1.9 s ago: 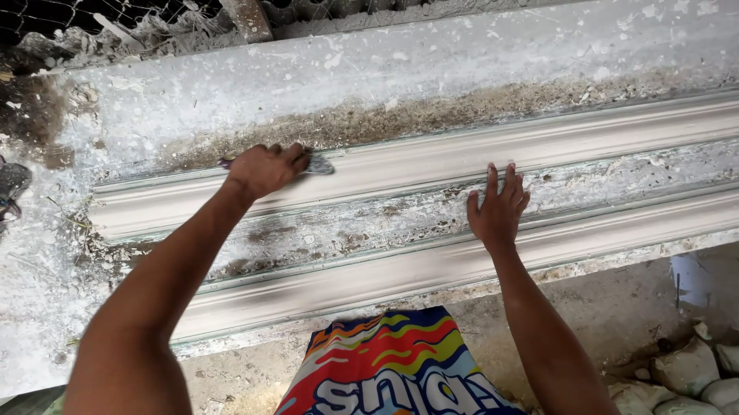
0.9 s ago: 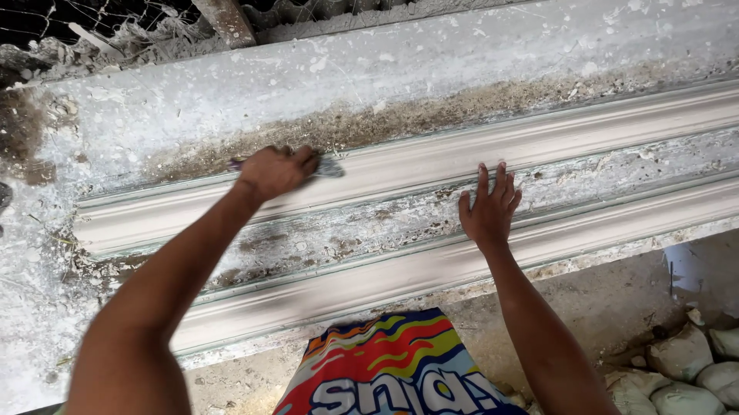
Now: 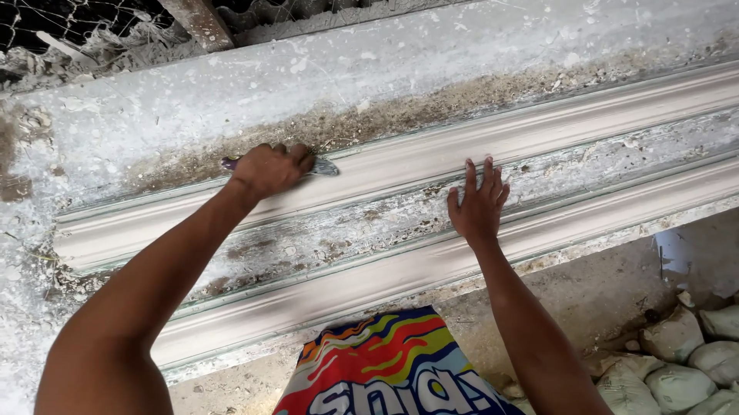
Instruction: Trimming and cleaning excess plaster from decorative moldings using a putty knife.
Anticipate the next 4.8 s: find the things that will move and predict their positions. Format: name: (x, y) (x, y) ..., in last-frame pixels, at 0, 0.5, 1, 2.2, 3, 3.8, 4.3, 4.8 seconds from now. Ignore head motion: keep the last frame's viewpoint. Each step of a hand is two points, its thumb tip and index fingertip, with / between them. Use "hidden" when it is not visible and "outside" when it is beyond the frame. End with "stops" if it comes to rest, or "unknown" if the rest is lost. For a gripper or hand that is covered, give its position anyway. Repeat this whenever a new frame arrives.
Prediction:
putty knife with purple handle: (284, 165) (307, 154) (348, 150) (299, 166) (365, 151) (428, 132) (439, 122) (399, 142)
left hand: (303, 173)/(310, 157) (309, 154)/(317, 152) (352, 151)/(358, 144) (299, 170)/(321, 159) (368, 158)/(381, 146) (444, 140)/(444, 128) (446, 126)/(447, 124) (400, 142)/(428, 127)
right hand: (453, 189)/(470, 161) (452, 188)/(469, 161) (451, 189)/(468, 160) (454, 190)/(470, 161) (454, 190)/(471, 161) (462, 188)/(478, 158) (531, 179)/(537, 151) (570, 162)/(584, 133)

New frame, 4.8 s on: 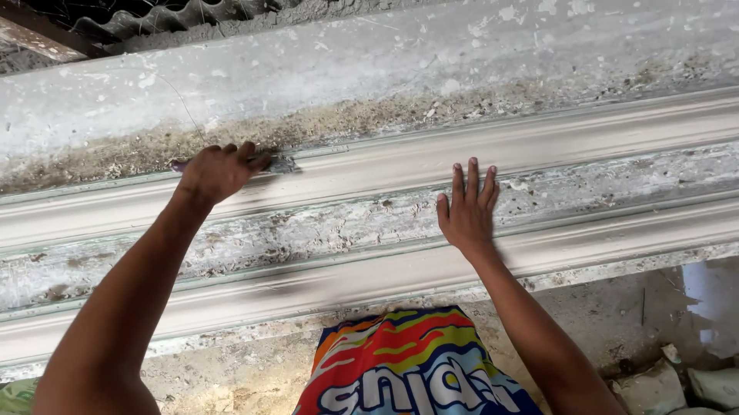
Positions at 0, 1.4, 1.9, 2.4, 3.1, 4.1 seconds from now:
putty knife with purple handle: (239, 164) (280, 165) (291, 163) (328, 147) (394, 156) (357, 177)
left hand: (241, 163)/(278, 149) (283, 165)/(309, 155) (294, 163)/(320, 153) (329, 149)/(347, 141) (404, 156)/(408, 139) (369, 174)/(373, 157)
right hand: (441, 196)/(459, 166) (438, 201)/(459, 171) (436, 201)/(457, 171) (436, 201)/(457, 170) (437, 195)/(457, 164) (452, 219)/(455, 191)

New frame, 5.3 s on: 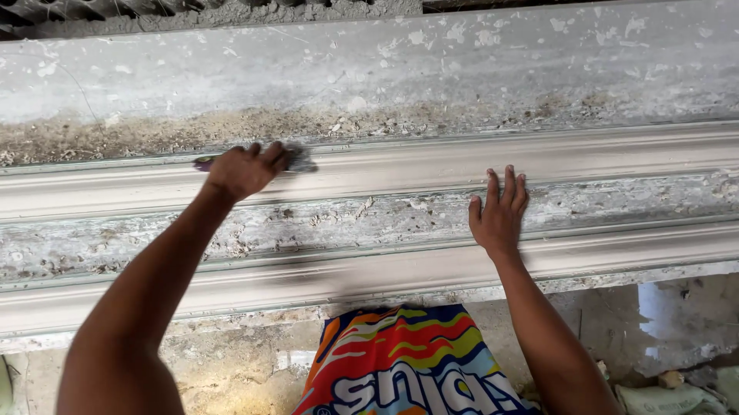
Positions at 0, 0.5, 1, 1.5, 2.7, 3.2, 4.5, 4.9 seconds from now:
putty knife with purple handle: (257, 161) (274, 150) (292, 153) (308, 148) (340, 142) (425, 142) (379, 142) (415, 138)
left hand: (262, 163)/(293, 152) (279, 151)/(309, 145) (301, 150)/(328, 147) (325, 150)/(342, 141) (346, 143)/(370, 138) (439, 146)/(438, 142) (387, 151)/(404, 139) (420, 149)/(439, 142)
right hand: (476, 199)/(492, 172) (476, 197)/(493, 170) (474, 197)/(491, 171) (473, 196)/(489, 170) (471, 193)/(487, 165) (470, 194)/(486, 166) (597, 195)/(619, 169) (599, 195)/(619, 169)

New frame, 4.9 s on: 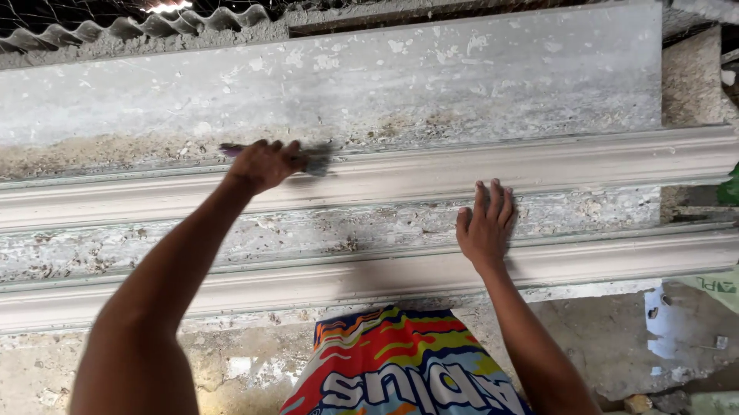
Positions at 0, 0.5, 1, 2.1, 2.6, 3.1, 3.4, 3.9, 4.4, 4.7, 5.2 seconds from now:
putty knife with purple handle: (277, 156) (315, 161) (303, 159) (341, 160) (401, 160) (355, 183) (359, 184) (358, 189) (349, 199) (345, 208) (377, 177)
left hand: (284, 166)/(306, 159) (322, 167)/(338, 158) (306, 167)/(329, 159) (346, 161)/(359, 157) (414, 160)/(413, 157) (365, 180)/(369, 161) (367, 182)/(369, 160) (368, 186)/(368, 165) (359, 195)/(359, 174) (355, 201)/(355, 182) (392, 181)/(391, 172)
right hand: (464, 210)/(481, 184) (462, 212)/(479, 185) (458, 211)/(480, 185) (460, 210)/(478, 184) (461, 210)/(481, 184) (462, 210)/(480, 184) (464, 209)/(480, 184) (464, 213)/(479, 188) (474, 236)/(485, 204) (562, 223)/(579, 197) (561, 218)/(578, 193)

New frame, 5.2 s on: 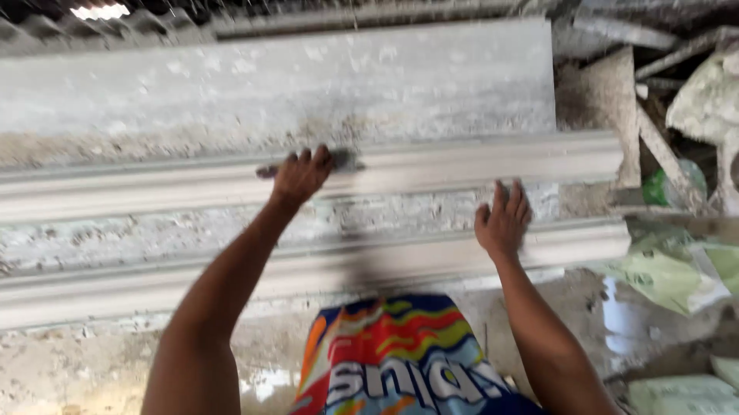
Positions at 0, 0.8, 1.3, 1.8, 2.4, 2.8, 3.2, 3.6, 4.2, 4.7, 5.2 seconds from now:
putty knife with purple handle: (309, 166) (284, 160) (311, 158) (364, 154) (428, 151) (378, 159) (417, 158) (430, 157) (422, 156) (450, 153) (480, 154)
left hand: (324, 170)/(324, 162) (295, 165)/(307, 157) (321, 162)/(333, 155) (372, 163)/(378, 158) (442, 160)/(437, 158) (393, 166)/(397, 159) (420, 166)/(438, 154) (441, 164)/(446, 159) (430, 163)/(442, 155) (455, 160)/(466, 152) (486, 161)/(497, 154)
right hand: (485, 207)/(499, 182) (482, 212)/(498, 186) (482, 213)/(497, 188) (481, 212)/(496, 187) (478, 218)/(495, 191) (525, 211)/(542, 185) (570, 205)/(589, 180) (574, 205)/(594, 179) stops

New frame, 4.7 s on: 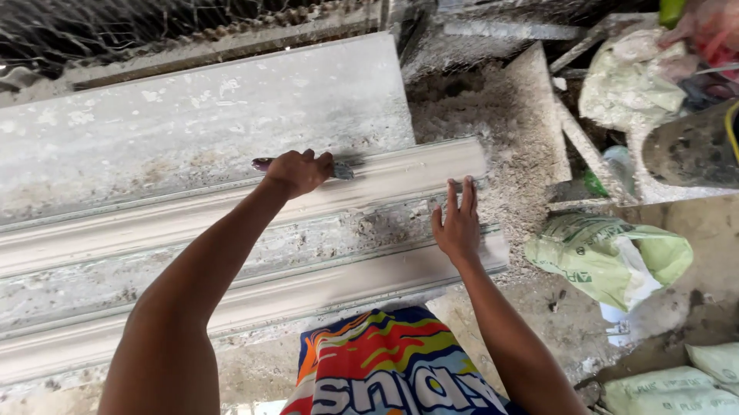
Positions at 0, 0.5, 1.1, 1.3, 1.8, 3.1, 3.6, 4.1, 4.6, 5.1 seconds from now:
putty knife with purple handle: (305, 168) (338, 165) (366, 158) (382, 158) (399, 152) (410, 148) (434, 145) (441, 148) (439, 144) (432, 147)
left hand: (309, 176)/(324, 166) (344, 172)/(357, 163) (381, 164)/(381, 160) (393, 163)/(392, 155) (418, 155)/(412, 150) (426, 154)/(426, 149) (449, 149)/(446, 141) (450, 150)/(448, 143) (454, 147)/(448, 141) (448, 149)/(443, 140)

